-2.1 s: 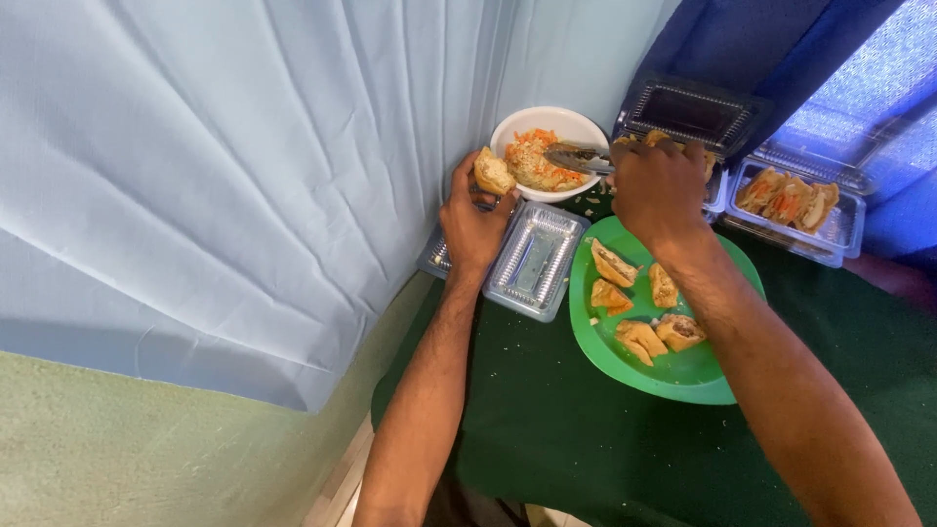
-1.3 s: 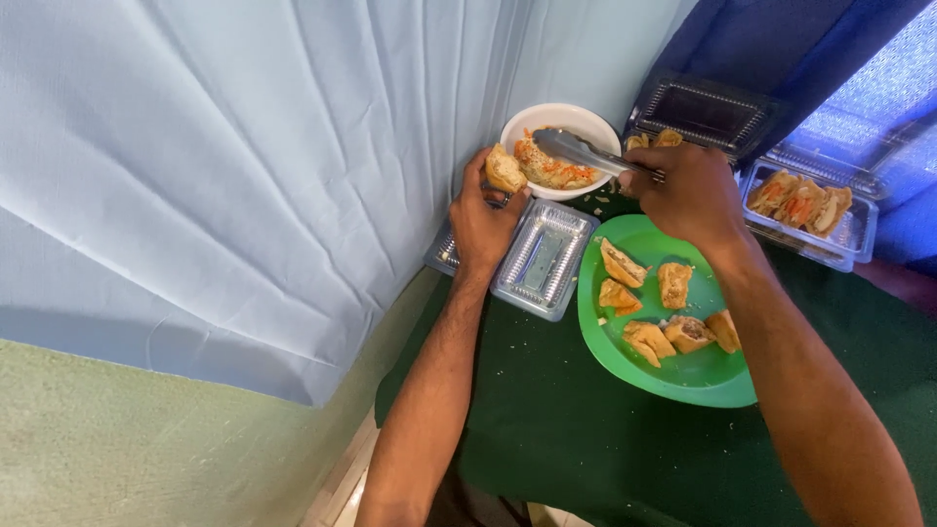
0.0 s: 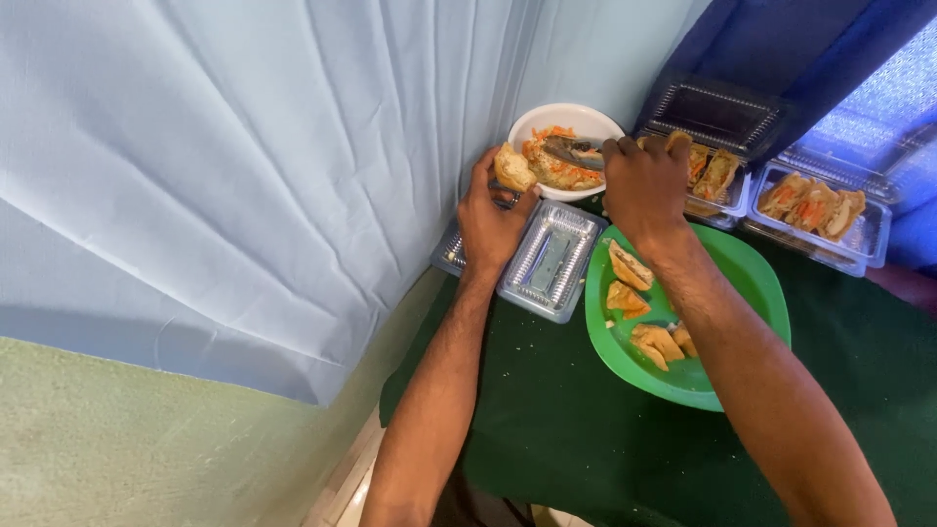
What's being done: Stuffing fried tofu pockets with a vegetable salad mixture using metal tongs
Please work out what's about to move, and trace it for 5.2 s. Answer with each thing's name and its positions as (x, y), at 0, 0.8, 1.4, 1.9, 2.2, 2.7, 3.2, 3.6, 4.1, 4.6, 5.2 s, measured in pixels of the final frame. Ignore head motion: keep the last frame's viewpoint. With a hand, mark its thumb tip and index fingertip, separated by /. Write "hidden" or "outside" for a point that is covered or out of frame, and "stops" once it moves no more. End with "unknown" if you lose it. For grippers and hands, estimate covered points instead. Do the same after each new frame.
metal tongs: (591, 154) (605, 174) (598, 181) (629, 169) (659, 217) (691, 240) (696, 257) (702, 263) (705, 261) (720, 255) (718, 250)
fried tofu pocket: (512, 168) (516, 170) (514, 171) (517, 163) (521, 166) (545, 185) (580, 204) (601, 227) (599, 224) (584, 197) (566, 184)
left hand: (537, 191)/(499, 146) (537, 192)/(500, 147) (539, 194)/(502, 146) (544, 187)/(501, 142) (549, 189)/(510, 147) (567, 206)/(548, 159) (579, 223)/(585, 182) (595, 242)/(619, 202) (597, 244)/(616, 201) (588, 218)/(583, 178) (576, 202)/(557, 171)
right hand: (622, 168)/(613, 150) (626, 184)/(617, 165) (617, 192)/(609, 172) (639, 201)/(650, 165) (668, 250)/(690, 215) (692, 276)/(724, 240) (701, 281)/(724, 254) (732, 276)/(719, 261) (732, 275)/(728, 256) (721, 273)/(753, 240) (718, 271)/(751, 244)

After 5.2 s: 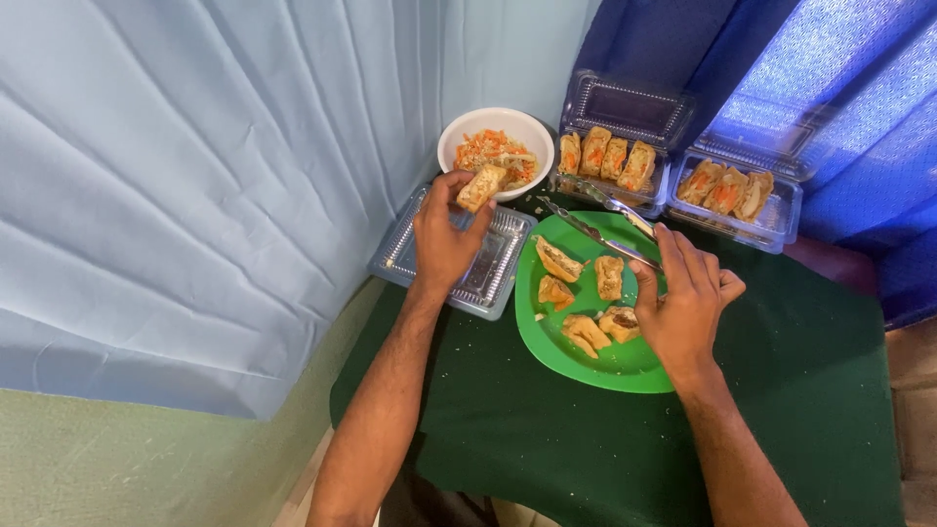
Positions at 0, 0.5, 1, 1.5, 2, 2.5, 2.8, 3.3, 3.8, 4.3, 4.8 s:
metal tongs: (630, 239) (628, 237) (628, 237) (633, 233) (628, 231) (563, 168) (519, 154) (549, 142) (542, 161) (537, 158) (552, 142)
fried tofu pocket: (482, 186) (476, 185) (465, 181) (452, 178) (445, 176) stops
left hand: (494, 202)/(471, 175) (487, 203)/(465, 175) (477, 198)/(454, 171) (462, 191)/(442, 171) (455, 189)/(437, 168) stops
right hand: (631, 258)/(658, 230) (628, 260)/(657, 232) (628, 260)/(656, 230) (640, 259)/(662, 227) (635, 260)/(661, 228) (606, 181)/(585, 164) (554, 139)/(542, 147) (568, 158)/(568, 155) (565, 169)/(556, 159) (551, 177)/(550, 150) (577, 144)/(572, 144)

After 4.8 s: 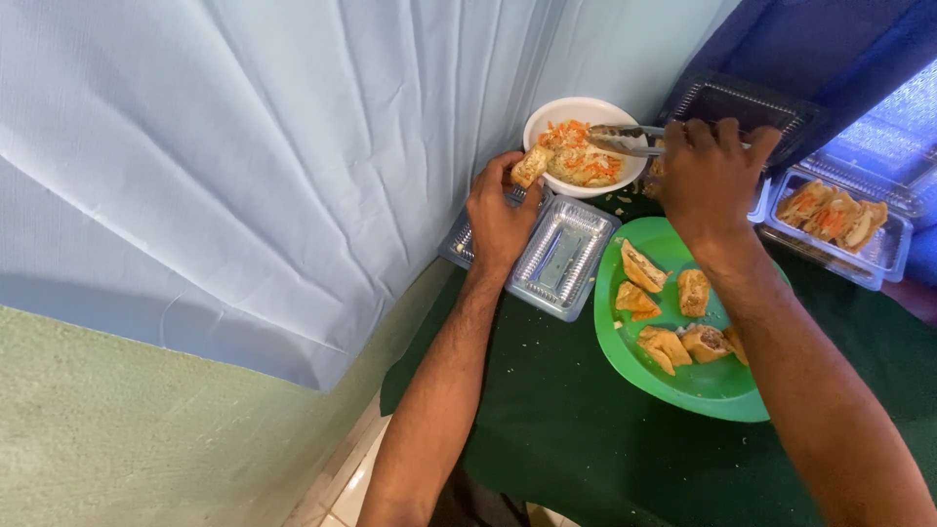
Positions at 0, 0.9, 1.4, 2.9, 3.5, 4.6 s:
metal tongs: (653, 142) (650, 144) (644, 158) (643, 163) (630, 167) (621, 136)
right hand: (681, 147)/(676, 146) (664, 163)/(672, 150) (667, 171)/(659, 165) (698, 153)/(661, 148) (679, 158)/(648, 156) (646, 117)/(644, 132)

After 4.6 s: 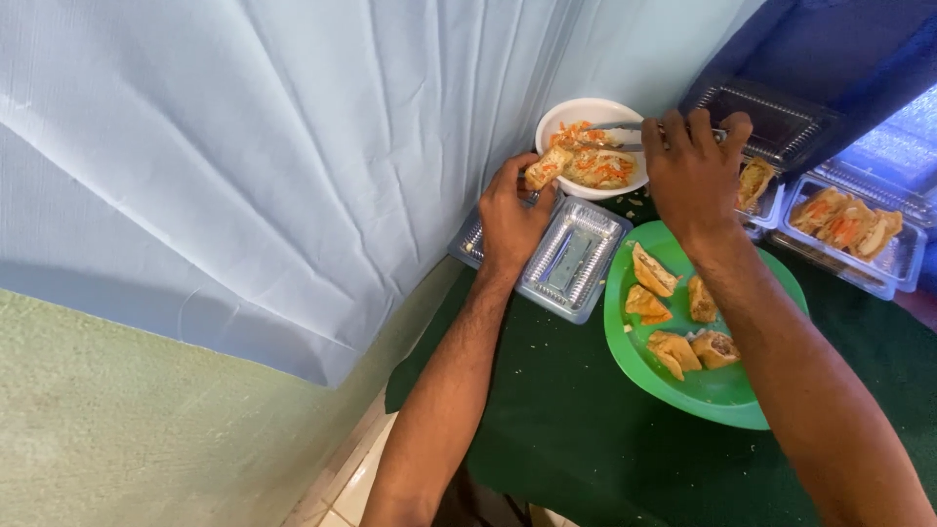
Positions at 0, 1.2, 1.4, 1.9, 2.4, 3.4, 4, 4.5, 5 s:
metal tongs: (635, 138) (643, 177) (641, 171) (664, 156) (751, 234) (716, 261) (712, 262) (716, 265) (709, 270)
fried tofu pocket: (546, 168) (541, 169) (540, 170) (545, 164) (558, 165) (577, 171) stops
left hand: (551, 182)/(534, 155) (549, 181)/(536, 154) (548, 181)/(534, 155) (548, 181)/(536, 154) (562, 183)/(549, 155) (579, 190)/(565, 162) (582, 193)/(567, 163) (584, 186)/(579, 166) (581, 190)/(572, 157)
right hand: (662, 119)/(658, 135) (665, 187)/(664, 166) (658, 187)/(657, 163) (692, 189)/(705, 150) (769, 286)/(799, 250) (722, 304)/(758, 267) (722, 305)/(759, 282) (721, 304)/(761, 283) (723, 306)/(752, 282)

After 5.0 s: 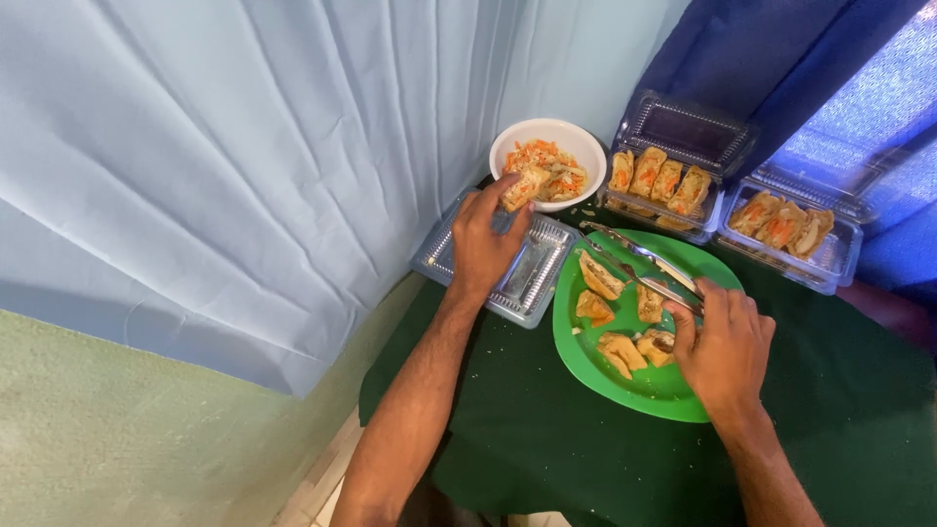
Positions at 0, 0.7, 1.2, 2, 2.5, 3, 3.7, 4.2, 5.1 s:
metal tongs: (657, 275) (657, 277) (660, 277) (588, 164) (601, 165) (610, 188) (609, 201) stops
fried tofu pocket: (524, 187) (527, 191) (494, 178) (495, 181) (494, 182) (496, 181) (499, 183) (492, 175) (492, 184)
left hand: (528, 206)/(515, 176) (526, 208)/(520, 182) (499, 194)/(486, 169) (496, 193)/(488, 170) (496, 196)/(488, 170) (495, 199)/(487, 171) (498, 201)/(490, 172) (490, 193)/(487, 170) (499, 194)/(486, 171)
right hand: (670, 309)/(698, 285) (672, 310)/(697, 284) (673, 306)/(696, 278) (614, 148)/(615, 158) (608, 173)/(627, 164) (624, 210)/(636, 182) (615, 225)/(627, 191) (630, 230)/(649, 197) (619, 229)/(644, 202)

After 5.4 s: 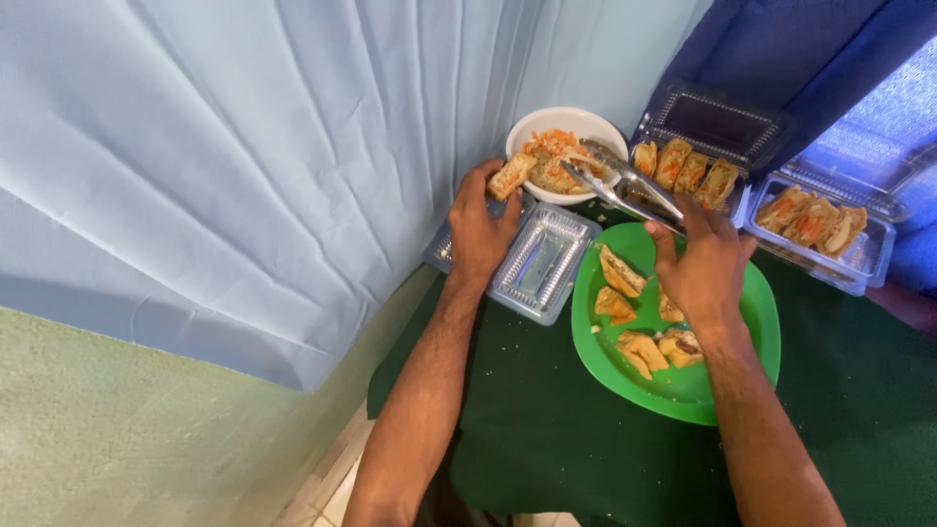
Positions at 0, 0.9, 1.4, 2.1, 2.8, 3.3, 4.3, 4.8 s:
metal tongs: (644, 193) (648, 201) (648, 202) (648, 201) (656, 195) (671, 193) (670, 196) (663, 200)
fried tofu pocket: (512, 174) (526, 178) (530, 180) (537, 182) (534, 182) (524, 169) (513, 178) (528, 185)
left hand: (516, 187)/(499, 161) (527, 190)/(519, 159) (525, 197)/(522, 161) (533, 202)/(520, 155) (535, 198)/(525, 169) (526, 186)/(506, 148) (538, 197)/(506, 146) (544, 205)/(523, 151)
right hand: (644, 226)/(675, 199) (648, 215)/(670, 194) (658, 219)/(666, 198) (647, 222)/(667, 191) (651, 214)/(676, 184) (667, 218)/(698, 186) (670, 218)/(693, 195) (662, 220)/(683, 201)

